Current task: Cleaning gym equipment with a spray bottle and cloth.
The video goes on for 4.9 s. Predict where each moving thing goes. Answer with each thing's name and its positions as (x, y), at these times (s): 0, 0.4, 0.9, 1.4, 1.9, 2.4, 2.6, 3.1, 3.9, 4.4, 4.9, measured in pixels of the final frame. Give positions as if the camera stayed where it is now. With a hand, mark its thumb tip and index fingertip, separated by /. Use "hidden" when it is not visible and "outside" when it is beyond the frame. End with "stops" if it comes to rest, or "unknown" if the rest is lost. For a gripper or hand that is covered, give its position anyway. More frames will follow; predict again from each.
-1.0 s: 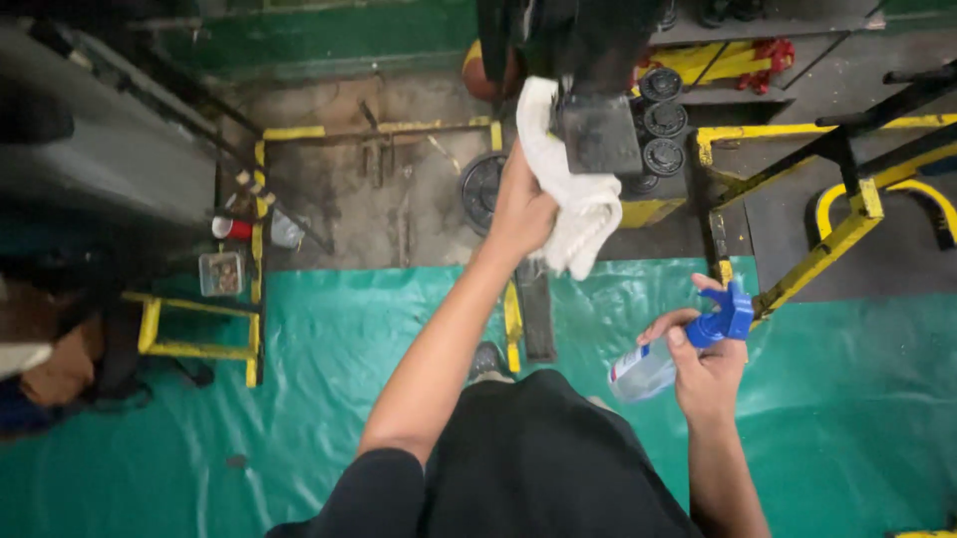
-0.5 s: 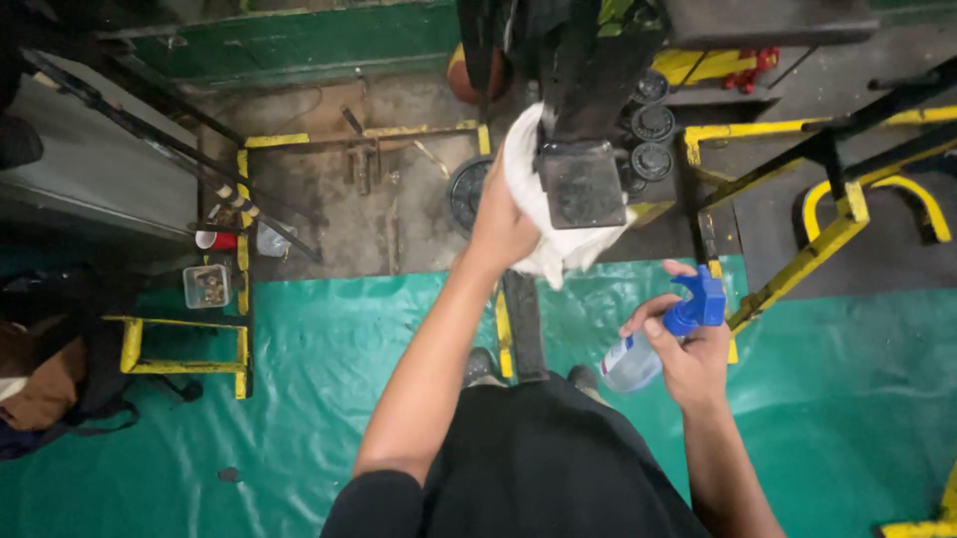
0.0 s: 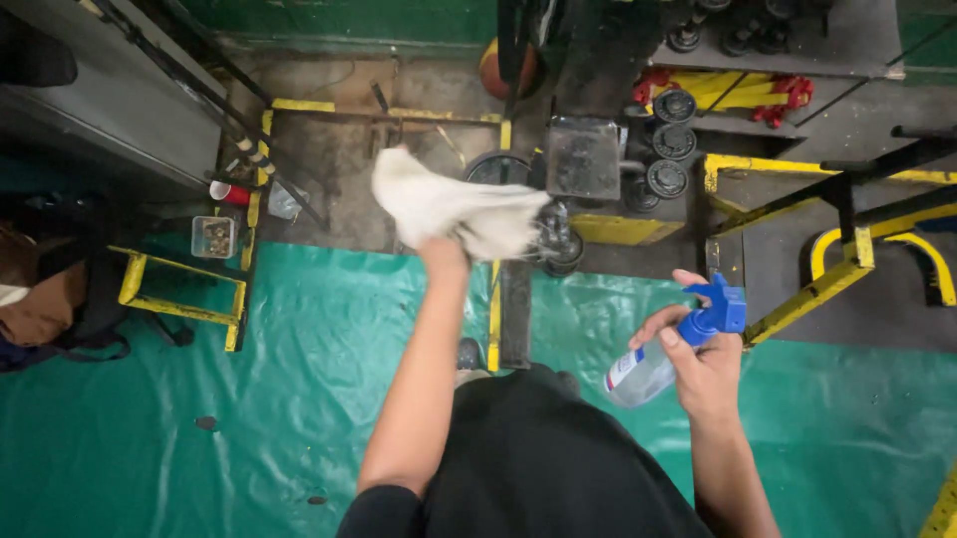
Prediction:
white cleaning cloth: (456, 209) (539, 192) (612, 136) (501, 251) (561, 327) (567, 315) (562, 344) (613, 514) outside outside outside
clear spray bottle with blue trigger: (673, 350) (660, 337) (655, 343) (662, 352) (774, 414) (773, 467) (729, 490) outside outside outside outside
left hand: (448, 194)/(420, 177) (571, 170)/(545, 112) (593, 98)/(581, 25) (535, 234)/(531, 199) (542, 311)/(521, 291) (569, 311)/(537, 277) (558, 341)/(531, 309) (618, 507)/(614, 474) outside outside outside
right hand: (661, 330)/(681, 276) (648, 323)/(668, 268) (648, 321)/(672, 274) (662, 328)/(683, 289) (768, 384)/(780, 345) (762, 437)/(772, 399) (727, 458)/(740, 422) outside/(687, 491) outside outside outside

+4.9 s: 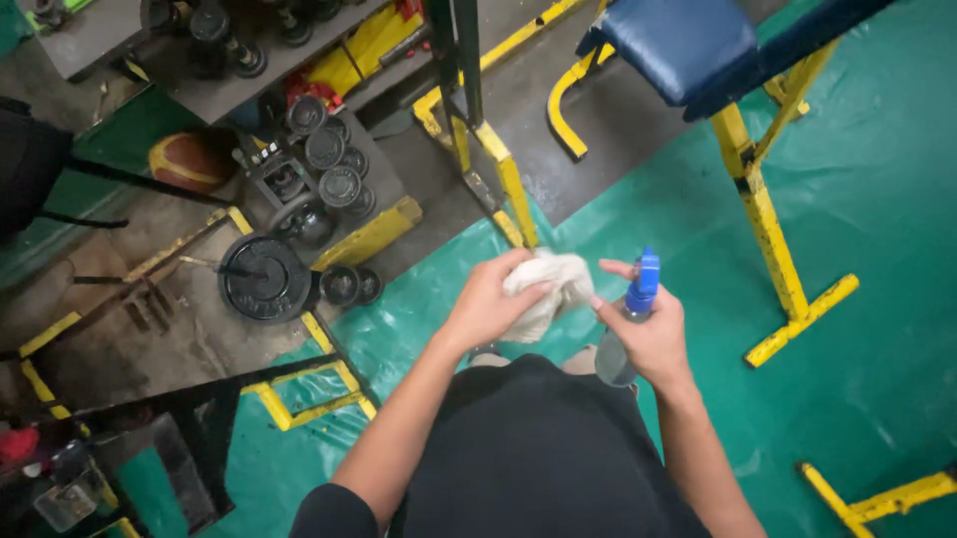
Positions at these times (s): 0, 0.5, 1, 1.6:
white cleaning cloth: (547, 288) (667, 216) (637, 122) (490, 29)
clear spray bottle with blue trigger: (628, 323) (730, 195) (702, 122) (690, 47)
left hand: (552, 289)/(540, 275) (670, 171)/(684, 163) (679, 90)/(662, 85) (538, 22)/(505, 12)
right hand: (592, 305)/(601, 270) (695, 214)/(685, 190) (665, 117)/(658, 96) (673, 30)/outside

